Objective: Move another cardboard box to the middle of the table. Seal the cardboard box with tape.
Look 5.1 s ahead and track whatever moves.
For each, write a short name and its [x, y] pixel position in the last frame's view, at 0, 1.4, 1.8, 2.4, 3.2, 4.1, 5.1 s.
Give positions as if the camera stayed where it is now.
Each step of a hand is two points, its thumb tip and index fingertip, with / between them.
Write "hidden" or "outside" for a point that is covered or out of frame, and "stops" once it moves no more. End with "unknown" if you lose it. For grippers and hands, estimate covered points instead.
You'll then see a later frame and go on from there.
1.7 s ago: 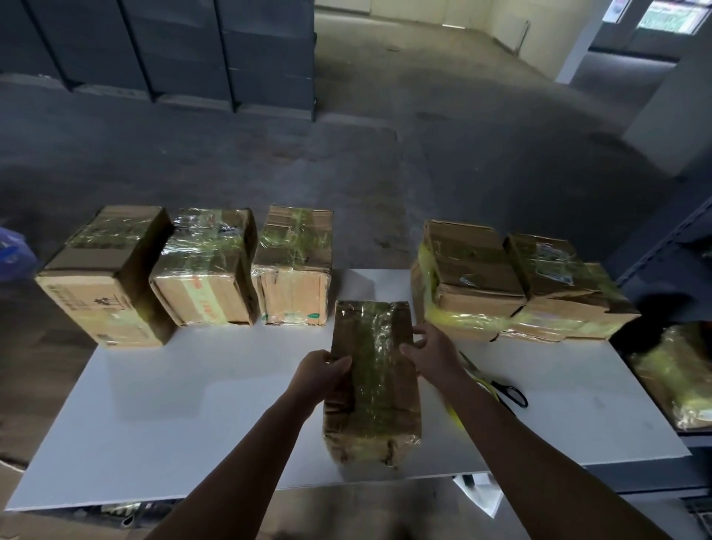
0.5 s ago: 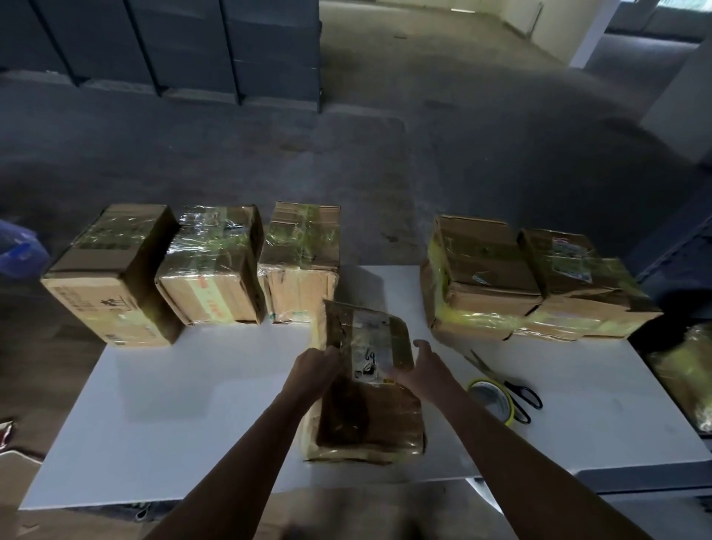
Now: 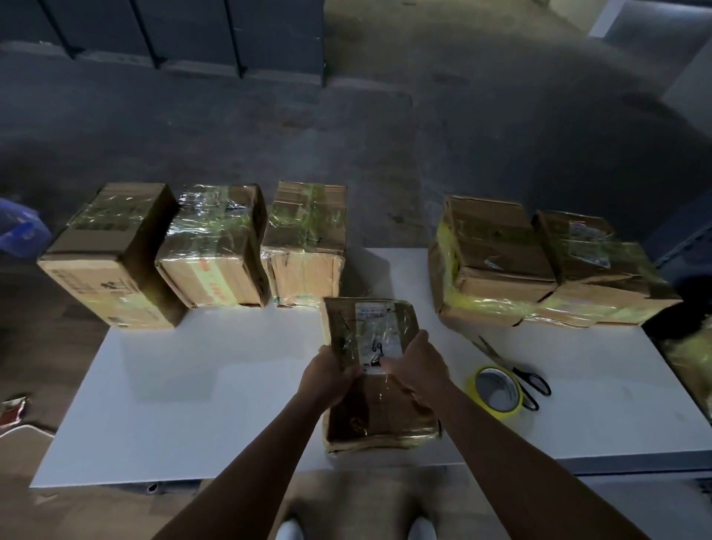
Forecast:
yellow tape roll: [495, 392] [495, 392] [495, 392] [480, 363] [431, 323] [401, 312] [396, 349]
left hand: [365, 368]/[354, 364] [448, 356]/[453, 344] [473, 379]/[479, 378] [436, 336]/[449, 329] [405, 313]/[416, 297] [363, 301]/[367, 307] [304, 342]/[307, 357]
right hand: [379, 358]/[417, 336] [458, 360]/[456, 354] [516, 384]/[534, 387] [495, 348]/[509, 360] [443, 317]/[453, 332] [432, 292]/[413, 303] [380, 312]/[400, 337]

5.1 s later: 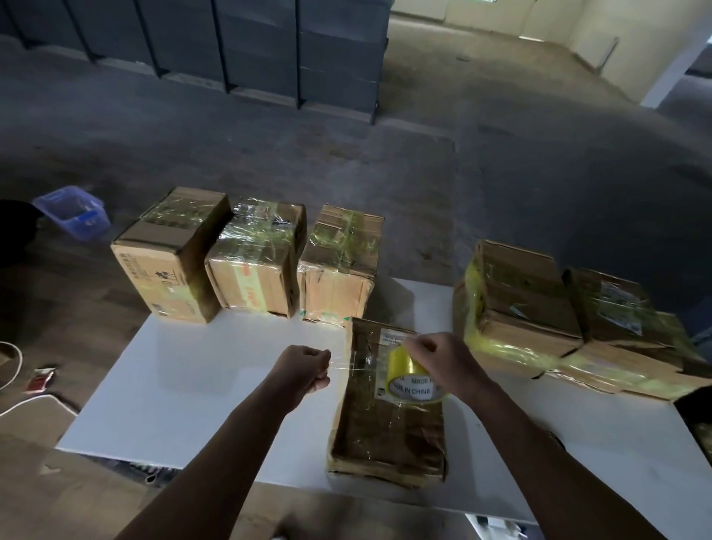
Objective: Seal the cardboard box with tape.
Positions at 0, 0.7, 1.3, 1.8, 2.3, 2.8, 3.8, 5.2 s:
yellow tape roll: [414, 376] [393, 380] [393, 379] [398, 381] [389, 380] [419, 385] [425, 390] [480, 404]
left hand: [326, 356]/[327, 370] [333, 363]/[330, 370] [356, 380]/[352, 393] [340, 377]/[341, 383] [362, 370]/[346, 364] [360, 369]/[344, 363] [388, 418]/[374, 375] [446, 421]/[423, 379]
right hand: [403, 338]/[419, 366] [380, 347]/[400, 371] [388, 354]/[405, 376] [389, 352]/[407, 377] [385, 358]/[390, 366] [406, 358]/[431, 374] [419, 356]/[430, 375] [461, 378]/[490, 397]

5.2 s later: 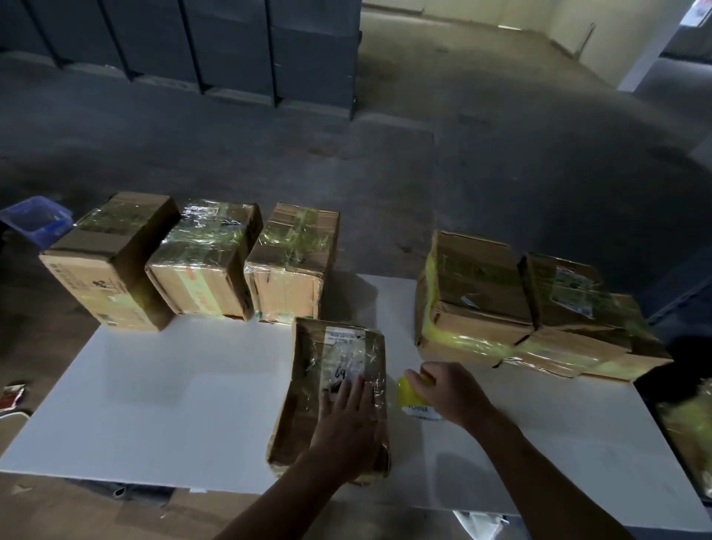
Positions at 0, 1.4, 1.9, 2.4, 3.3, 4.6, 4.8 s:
cardboard box with white label: [332, 395] [373, 408] [368, 402] [369, 406] [373, 393] [374, 387] [373, 384]
yellow tape roll: [421, 397] [370, 371] [391, 374] [384, 376] [427, 380] [463, 398] [451, 401]
left hand: [390, 417]/[371, 375] [342, 395]/[350, 348] [366, 419]/[362, 355] [369, 408]/[367, 366] [366, 423]/[364, 399] [391, 419]/[409, 374] [424, 417]/[404, 378]
right hand: [406, 373]/[434, 389] [373, 336]/[377, 361] [385, 333]/[399, 362] [382, 347]/[400, 370] [409, 345]/[441, 368] [451, 361]/[479, 391] [447, 371]/[467, 401]

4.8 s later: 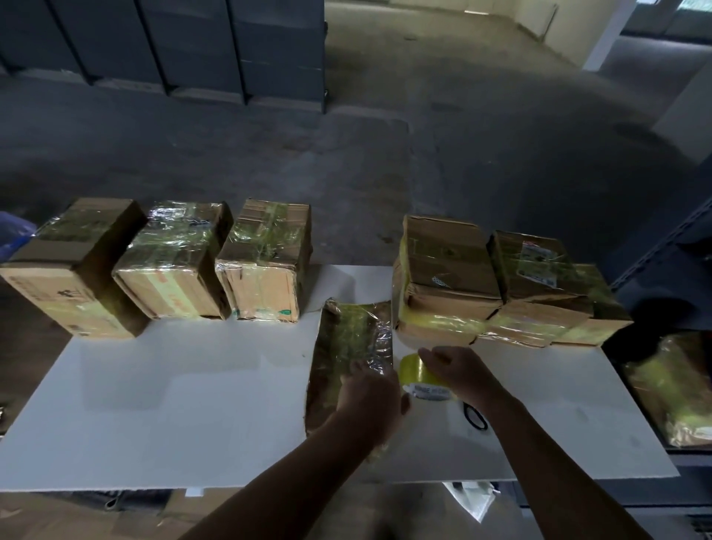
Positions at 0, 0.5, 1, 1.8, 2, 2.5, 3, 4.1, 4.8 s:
cardboard box with white label: [348, 367] [332, 373] [329, 391] [329, 394] [330, 396] [332, 388] [335, 390] [333, 379] [326, 375]
yellow tape roll: [425, 377] [393, 368] [325, 362] [334, 369] [335, 369] [353, 370] [352, 370] [423, 384] [400, 387]
left hand: [400, 395]/[380, 360] [362, 383]/[362, 344] [287, 388]/[301, 348] [301, 406]/[297, 359] [308, 401]/[307, 358] [312, 406]/[305, 361] [333, 406]/[331, 362] [380, 405]/[361, 363] [366, 398]/[361, 353]
right hand: [420, 349]/[440, 376] [402, 340]/[410, 369] [328, 330]/[329, 345] [329, 337]/[348, 359] [330, 335]/[337, 359] [344, 341]/[360, 360] [351, 343]/[361, 363] [413, 354]/[438, 376] [393, 361]/[409, 380]

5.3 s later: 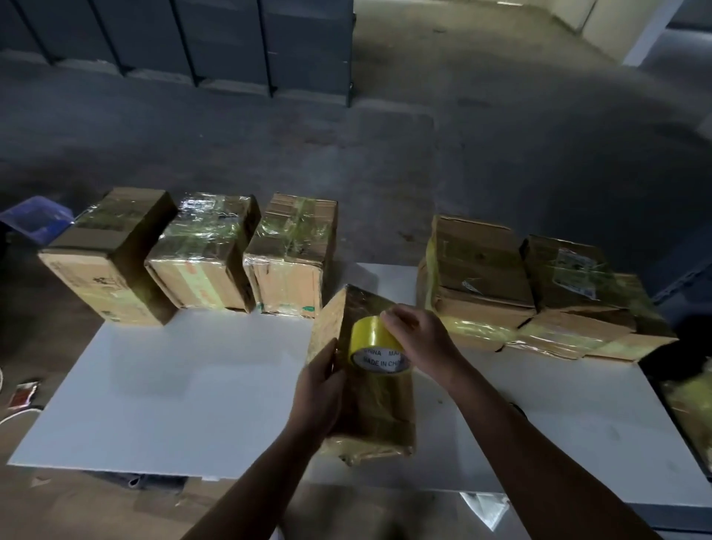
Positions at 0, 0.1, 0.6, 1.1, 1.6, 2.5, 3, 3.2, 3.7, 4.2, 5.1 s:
cardboard box with white label: [365, 381] [353, 378] [327, 376] [333, 370] [335, 371] [331, 366] [330, 370] [352, 379] [343, 386] [349, 388] [346, 381]
yellow tape roll: [377, 345] [359, 342] [339, 344] [374, 351] [383, 356] [407, 374] [385, 363] [371, 357] [326, 358] [347, 362] [364, 365]
left hand: [341, 369]/[355, 341] [324, 368]/[337, 335] [299, 366]/[301, 332] [336, 381]/[328, 349] [337, 380]/[328, 348] [386, 391]/[356, 347] [360, 380]/[353, 335] [348, 382]/[346, 344] [303, 387]/[314, 347] [321, 414]/[330, 354] [342, 397]/[337, 351]
right hand: [380, 312]/[380, 330] [369, 314]/[366, 327] [341, 311]/[357, 335] [372, 319]/[392, 342] [374, 327]/[402, 346] [395, 350]/[416, 368] [385, 340]/[402, 362] [368, 325]/[377, 340] [323, 334]/[335, 343] [350, 335]/[355, 341] [367, 334]/[380, 357]

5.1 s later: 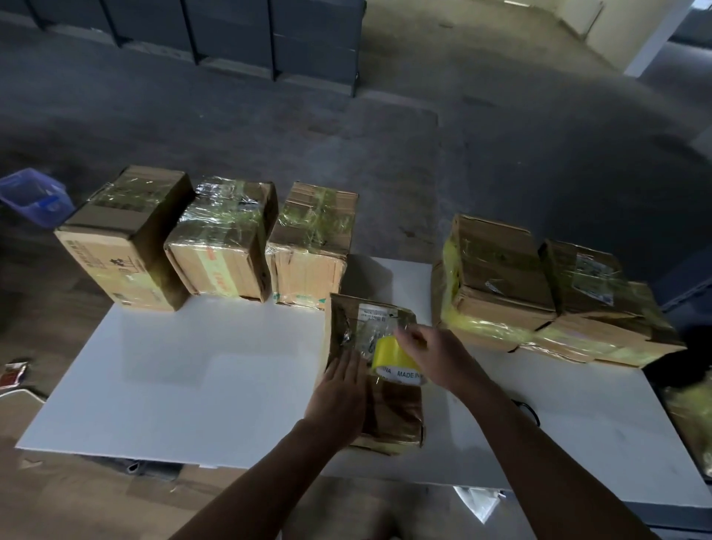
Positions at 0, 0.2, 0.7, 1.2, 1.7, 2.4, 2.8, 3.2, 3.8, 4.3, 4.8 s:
cardboard box with white label: [373, 376] [372, 375] [368, 370] [365, 369] [365, 371] [362, 367] [379, 355] [376, 346] [370, 345] stops
yellow tape roll: [398, 362] [406, 363] [432, 365] [434, 366] [445, 381] [428, 389] [421, 421] [392, 421] [365, 405] stops
left hand: [367, 392]/[363, 346] [370, 390]/[362, 347] [372, 384]/[370, 351] [383, 394]/[383, 358] [396, 397]/[394, 351] [423, 411]/[397, 358] [402, 417]/[409, 366] [372, 396]/[396, 355] [426, 407]/[434, 394] [474, 434]/[482, 424] [448, 427]/[455, 414]
right hand: [397, 331]/[409, 355] [401, 336]/[421, 357] [420, 336]/[440, 353] [429, 342]/[447, 355] [438, 361]/[455, 375] [428, 372]/[440, 383] [432, 403]/[444, 422] [399, 416]/[411, 433] [473, 401]/[474, 412] [508, 415]/[517, 401] [479, 420]/[473, 406]

